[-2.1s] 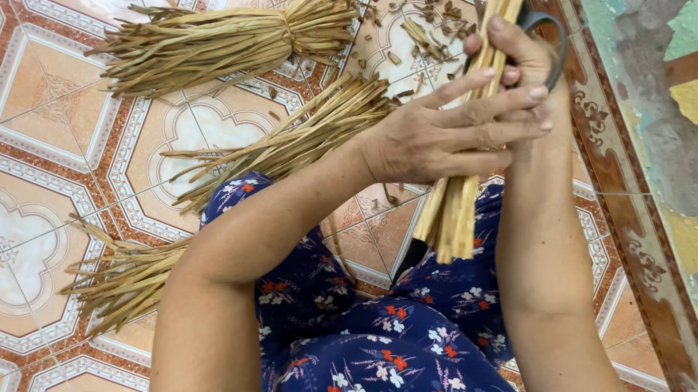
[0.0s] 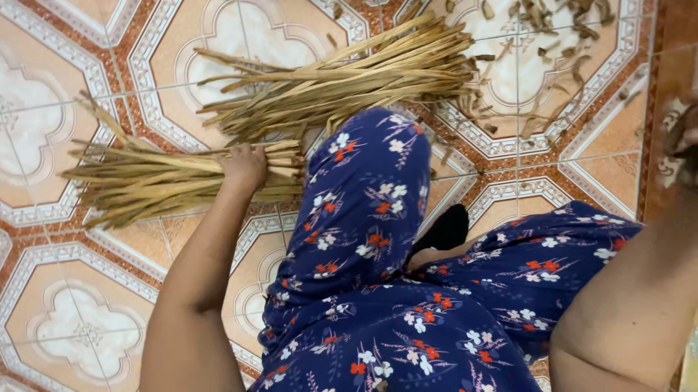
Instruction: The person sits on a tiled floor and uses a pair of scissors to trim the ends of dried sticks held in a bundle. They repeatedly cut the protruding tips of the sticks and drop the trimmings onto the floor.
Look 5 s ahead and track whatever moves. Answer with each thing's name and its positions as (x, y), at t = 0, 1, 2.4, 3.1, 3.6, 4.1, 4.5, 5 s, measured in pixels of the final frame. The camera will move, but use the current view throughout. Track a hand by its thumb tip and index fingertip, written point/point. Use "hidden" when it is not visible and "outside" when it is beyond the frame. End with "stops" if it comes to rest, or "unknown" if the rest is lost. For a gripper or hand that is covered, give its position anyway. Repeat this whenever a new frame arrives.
large dark-handled scissors: hidden outside outside outside outside (683, 104) outside outside
bunch of dried sticks: hidden (355, 67) (633, 89) (505, 64) (498, 66) (491, 72) (484, 64) (495, 84)
left hand: (260, 157)/(257, 148) (381, 77)/(368, 57) (594, 119)/(687, 9) (511, 105)/(579, 30) (510, 99)/(558, 37) (522, 101)/(547, 43) (528, 92)/(527, 54) (546, 105)/(535, 96)
right hand: outside/(676, 136) outside outside (687, 136)/outside outside (634, 136)/(684, 83) (685, 124)/outside (688, 94)/outside

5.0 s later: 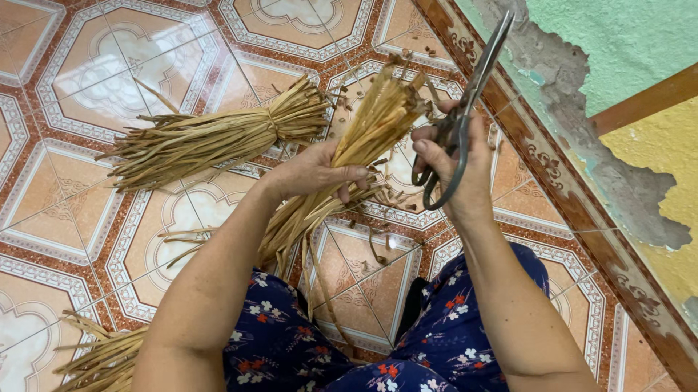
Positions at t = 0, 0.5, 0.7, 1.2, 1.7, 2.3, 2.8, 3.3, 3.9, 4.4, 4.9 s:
large dark-handled scissors: (462, 111) (488, 105) (471, 110) (424, 141) (445, 129) (414, 146) (416, 149) (419, 145) (432, 139) (421, 142) (423, 142)
bunch of dried sticks: (333, 172) (331, 169) (317, 152) (311, 149) (312, 145) (315, 143) (310, 135) (310, 135) (312, 141) (318, 143) (313, 139)
left hand: (365, 172)/(366, 167) (365, 168)/(371, 163) (349, 146)/(353, 139) (343, 144)/(344, 136) (341, 140)/(344, 129) (344, 123)/(346, 123) (339, 124)/(336, 115) (345, 128)/(339, 112) (344, 130)/(341, 131) (350, 131)/(349, 128) (332, 111)/(337, 133)
right hand: (416, 140)/(441, 108) (439, 125)/(466, 97) (437, 125)/(449, 107) (402, 166)/(411, 142) (416, 151)/(431, 132) (397, 175)/(409, 154) (396, 178)/(407, 151) (397, 174)/(409, 152) (407, 165)/(420, 143) (397, 171)/(413, 146) (402, 169)/(417, 151)

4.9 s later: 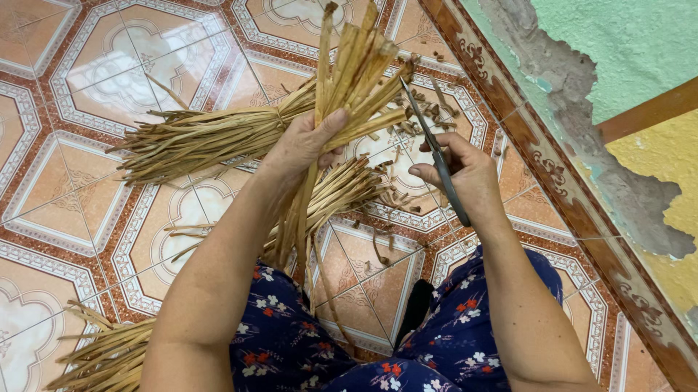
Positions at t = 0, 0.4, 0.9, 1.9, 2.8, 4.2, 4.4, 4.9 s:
large dark-handled scissors: (432, 144) (432, 146) (435, 147) (435, 144) (451, 141) (447, 143) (445, 144) (435, 150)
bunch of dried sticks: (323, 137) (316, 133) (323, 132) (324, 136) (323, 143) (327, 152) stops
left hand: (344, 110)/(347, 132) (345, 115)/(343, 120) (359, 126)/(350, 103) (354, 124)/(356, 122) (356, 135)/(355, 138) (366, 148)/(359, 149) (365, 147)/(357, 147) (361, 142)/(352, 131)
right hand: (410, 171)/(425, 153) (409, 172)/(424, 147) (410, 169)/(423, 148) (413, 172)/(428, 144) (426, 161)/(436, 138) (419, 168)/(436, 143) (422, 170)/(435, 153) (413, 177)/(429, 149)

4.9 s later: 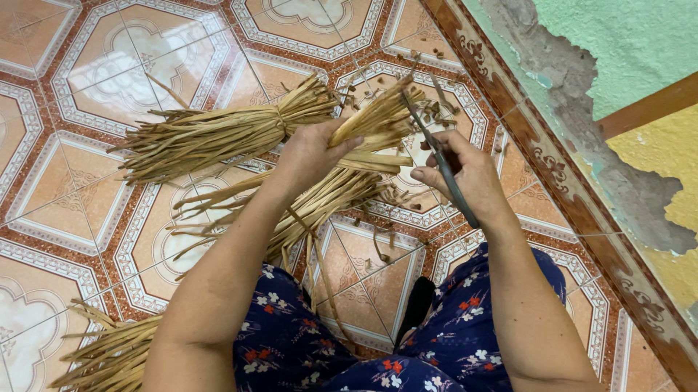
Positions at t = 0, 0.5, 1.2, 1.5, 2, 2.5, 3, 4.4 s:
large dark-handled scissors: (435, 148) (444, 142) (423, 143) (426, 143) (423, 141) (412, 130) (467, 108) (462, 129)
bunch of dried sticks: (325, 148) (323, 149) (326, 166) (327, 166) (323, 164) (351, 128) (447, 128) (304, 117)
left hand: (361, 140)/(352, 130) (364, 141)/(354, 120) (365, 185)/(363, 149) (364, 183)/(357, 136) (364, 174)/(358, 154) (388, 117)/(376, 95) (387, 108)/(381, 99) (324, 109)/(320, 125)
right hand: (413, 176)/(429, 148) (418, 167)/(432, 153) (415, 170)/(426, 130) (415, 173)/(426, 125) (413, 170)/(424, 124) (384, 171)/(407, 118) (426, 131)/(453, 102) (431, 158)/(454, 111)

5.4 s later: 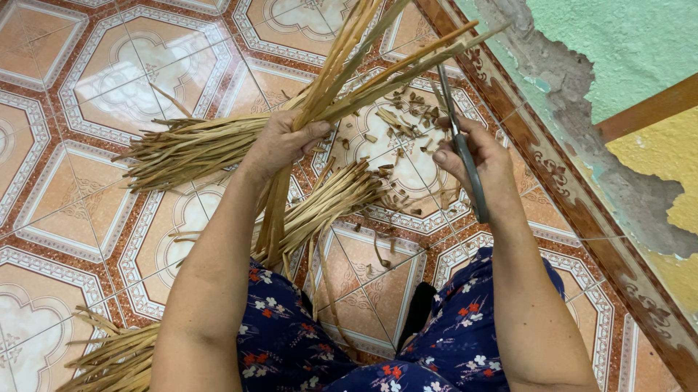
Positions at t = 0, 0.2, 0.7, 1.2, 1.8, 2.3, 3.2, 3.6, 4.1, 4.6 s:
large dark-handled scissors: (457, 135) (450, 138) (448, 144) (467, 126) (476, 132) (503, 122) (467, 138) (467, 137) (520, 113) (369, 146)
bunch of dried sticks: (300, 124) (299, 128) (308, 135) (307, 134) (308, 135) (313, 152) (310, 132) (311, 135) (299, 116) (312, 114)
left hand: (328, 125)/(318, 140) (325, 124)/(324, 132) (331, 133)/(317, 152) (330, 131)/(315, 149) (337, 138)/(320, 153) (340, 166)/(335, 170) (332, 138)/(329, 129) (326, 142)/(332, 122) (325, 119)/(324, 114) (314, 76)/(326, 89)
right hand: (434, 155)/(446, 122) (425, 161)/(434, 129) (423, 165)/(434, 134) (442, 150)/(453, 131) (448, 150)/(460, 133) (478, 137)/(490, 115) (442, 161)/(453, 139) (442, 160)/(451, 140) (496, 121)/(497, 109) (347, 199)/(364, 143)

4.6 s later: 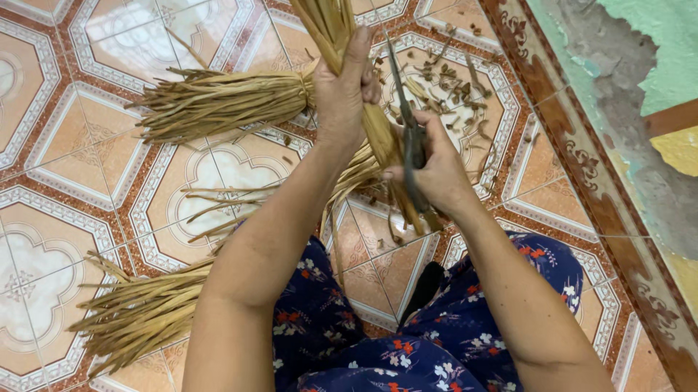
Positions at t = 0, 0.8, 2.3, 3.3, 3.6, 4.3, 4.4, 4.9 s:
large dark-handled scissors: (409, 122) (490, 96) (477, 125) (516, 81) (520, 75) (521, 78) (519, 78) (492, 96)
bunch of dried sticks: (354, 82) (459, 140) (199, 284) hidden hidden hidden hidden hidden
bunch of dried sticks: hidden hidden hidden (319, 170) (321, 161) (277, 124) (269, 104) (419, 117)
left hand: (363, 39)/(371, 56) (436, 151)/(476, 146) (234, 275)/(233, 267) (341, 186)/(326, 145) (336, 179)/(327, 162) (293, 130)/(294, 127) (290, 109)/(291, 105) (419, 130)/(421, 128)
right hand: (380, 174)/(404, 118) (466, 104)/(459, 106) (492, 94)/(483, 96) (528, 65)/(504, 73) (531, 63)/(507, 72) (528, 64)/(502, 68) (523, 68)/(499, 71) (480, 93)/(465, 77)

